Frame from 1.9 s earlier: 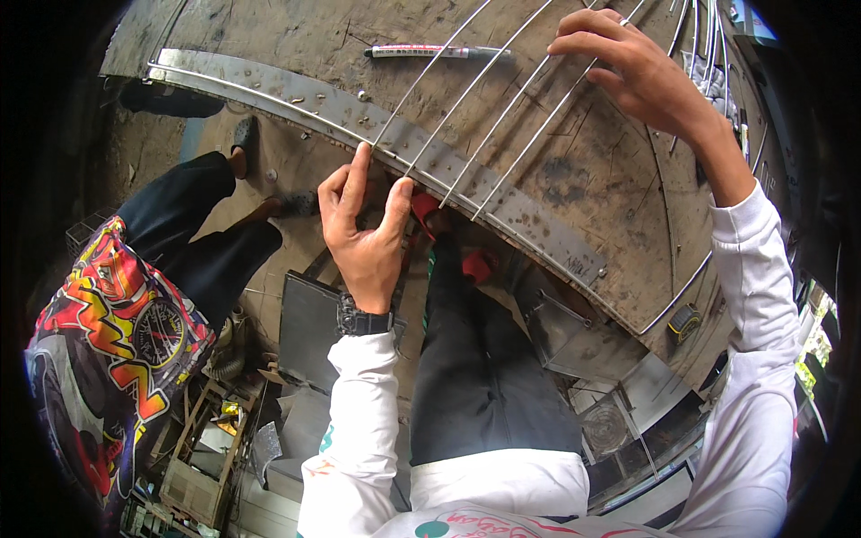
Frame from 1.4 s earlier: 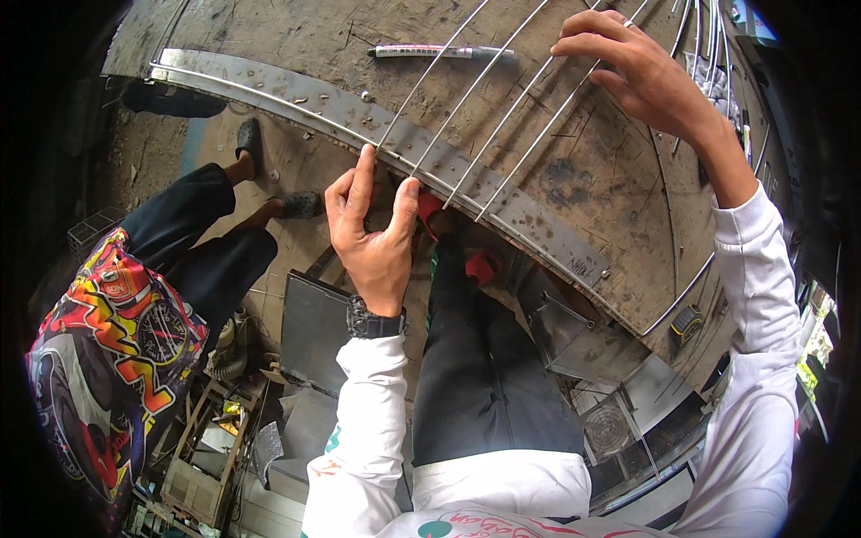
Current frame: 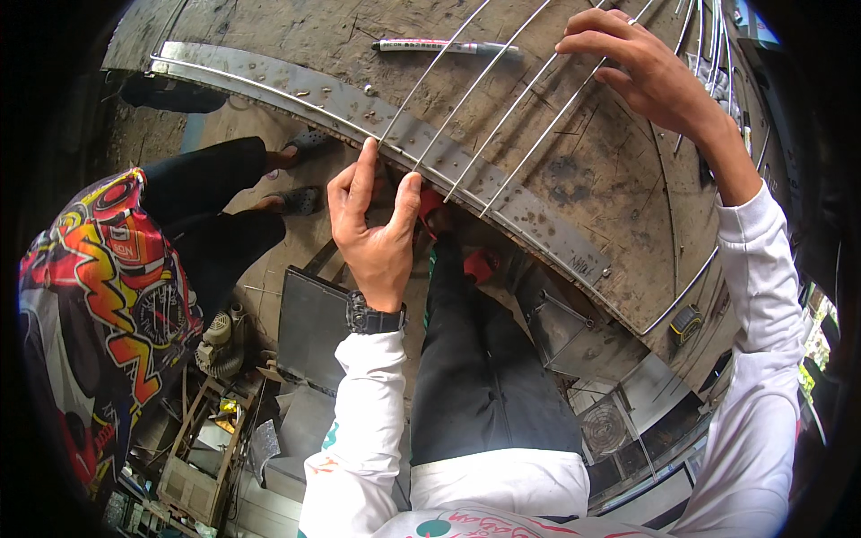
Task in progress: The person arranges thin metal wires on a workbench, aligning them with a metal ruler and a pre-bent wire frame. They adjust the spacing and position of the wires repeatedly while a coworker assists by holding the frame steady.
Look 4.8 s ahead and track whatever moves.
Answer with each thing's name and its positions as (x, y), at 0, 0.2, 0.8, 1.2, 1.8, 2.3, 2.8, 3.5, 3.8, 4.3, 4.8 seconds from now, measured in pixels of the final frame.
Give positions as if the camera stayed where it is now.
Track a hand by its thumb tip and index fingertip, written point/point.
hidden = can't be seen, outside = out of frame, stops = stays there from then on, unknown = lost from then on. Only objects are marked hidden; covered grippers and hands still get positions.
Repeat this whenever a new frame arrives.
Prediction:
U-shaped metal wire: hidden (467, 39) (470, 37) (470, 37) (465, 29) outside stops
U-shaped metal wire: (574, 63) (573, 63) (574, 63) (575, 63) (575, 58) (572, 56) (563, 64) (565, 66) (563, 62) (559, 67) (556, 68)

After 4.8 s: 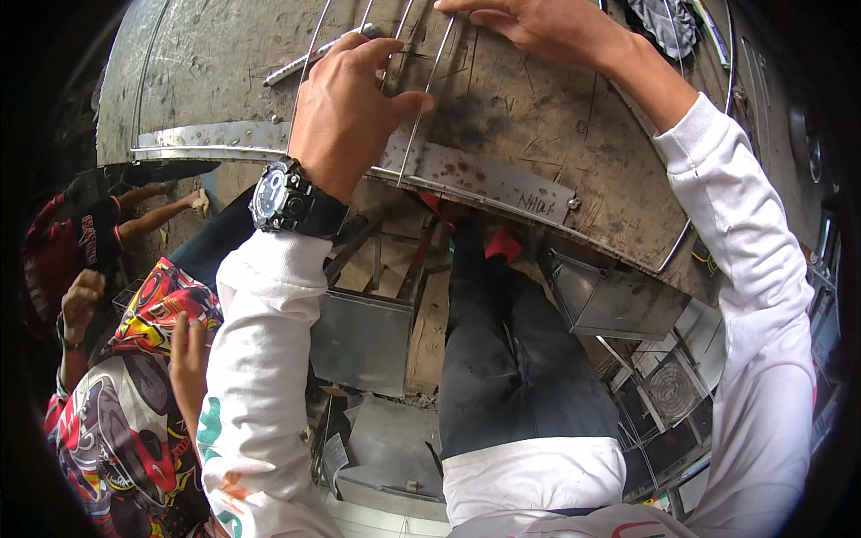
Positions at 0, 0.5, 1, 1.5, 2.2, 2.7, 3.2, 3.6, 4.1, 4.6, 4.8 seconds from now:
U-shaped metal wire: (428, 24) outside outside outside outside outside outside outside outside (427, 39) (429, 52)
U-shaped metal wire: hidden hidden hidden hidden hidden hidden hidden hidden (557, 17) (517, 50) (519, 62)
left hand: (421, 99)/(397, 46) (413, 123)/(392, 66) (411, 123)/(389, 69) (408, 126)/(388, 68) (423, 121)/(406, 62) (424, 126)/(401, 69) (423, 123)/(402, 66) (419, 114)/(400, 60) (418, 106)/(394, 54) (423, 96)/(406, 49) (421, 97)/(401, 49)
right hand: (472, 19)/(444, 6) (564, 16)/outside outside outside outside unknown

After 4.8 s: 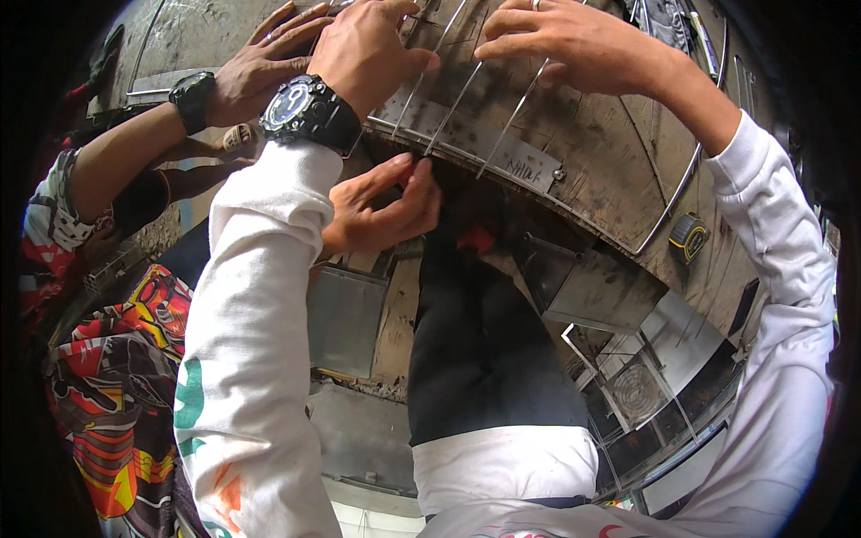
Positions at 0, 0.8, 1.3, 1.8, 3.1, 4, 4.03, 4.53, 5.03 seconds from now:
U-shaped metal wire: (439, 19) (431, 23) (432, 22) (432, 19) (431, 12) outside outside outside outside
U-shaped metal wire: (522, 38) (520, 45) (519, 46) (521, 43) (515, 36) outside outside outside outside
left hand: (424, 59)/(412, 13) (430, 64)/(415, 13) (422, 60)/(412, 9) (430, 63)/(415, 11) (422, 61)/(405, 10) (478, 115)/(446, 93) (479, 116)/(447, 94) (483, 117)/(459, 95) (506, 126)/(484, 95)
right hand: (547, 80)/(483, 54) (538, 70)/(487, 59) (539, 76)/(487, 59) (537, 81)/(485, 61) (533, 73)/(473, 62) (509, 80)/(462, 76) (504, 80)/(461, 79) outside outside

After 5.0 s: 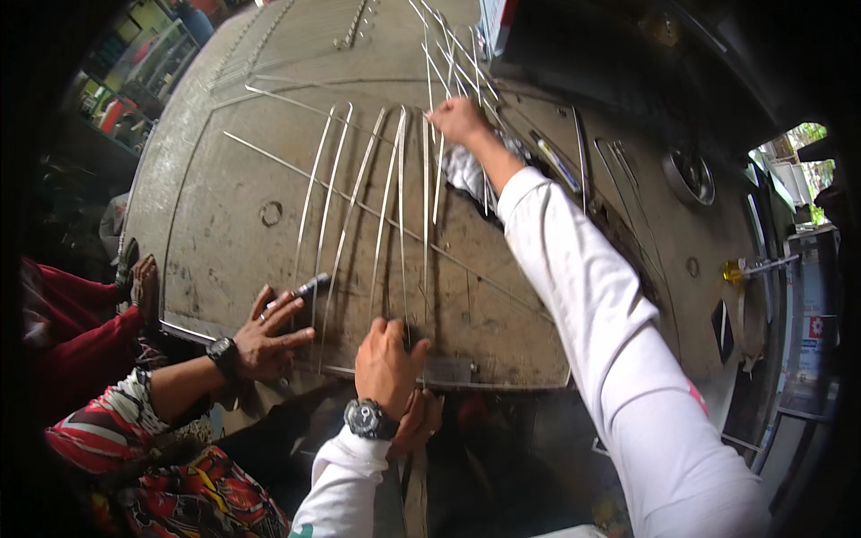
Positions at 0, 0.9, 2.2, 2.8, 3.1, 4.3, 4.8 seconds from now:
U-shaped metal wire: (413, 222) (418, 245) stops
U-shaped metal wire: (451, 114) (566, 301) stops
black and yellow tape measure: hidden (618, 354) (645, 333) stops
left hand: (422, 347)/(401, 331) (567, 383)/(551, 394) (548, 497)/(540, 491) (534, 491)/(524, 488) (531, 490)/(521, 488) (506, 510)/(497, 510) (508, 509)/(500, 508)
right hand: (422, 112)/(436, 119) (599, 365)/(613, 328) (613, 311)/(644, 288) stops

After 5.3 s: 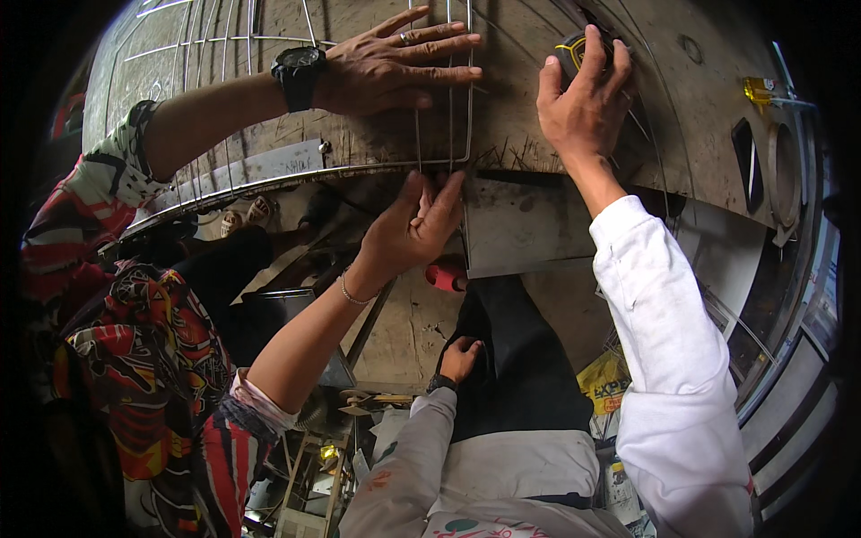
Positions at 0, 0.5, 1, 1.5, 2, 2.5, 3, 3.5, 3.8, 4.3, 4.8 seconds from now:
left hand: (479, 341)/(473, 340) (479, 340)/(473, 339) (479, 339)/(472, 337) (478, 338)/(473, 337) (478, 337)/(473, 336) (479, 335)/(474, 335) (478, 333)/(472, 332) (464, 254)/(458, 244) (408, 156)/(400, 151) (416, 145)/(400, 148) (414, 145)/(400, 146)

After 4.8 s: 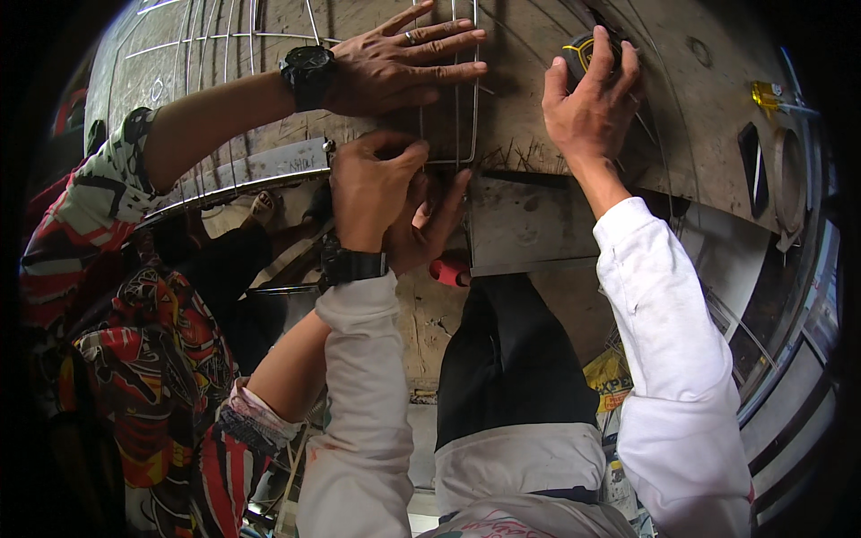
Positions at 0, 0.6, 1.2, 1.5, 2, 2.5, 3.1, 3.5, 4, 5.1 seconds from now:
left hand: (420, 146)/(406, 146) (427, 145)/(405, 144) (406, 156)/(395, 159) (482, 266)/(473, 263) (543, 344)/(516, 311) (544, 339)/(513, 305) (561, 330)/(509, 299) (559, 334)/(513, 300) unknown

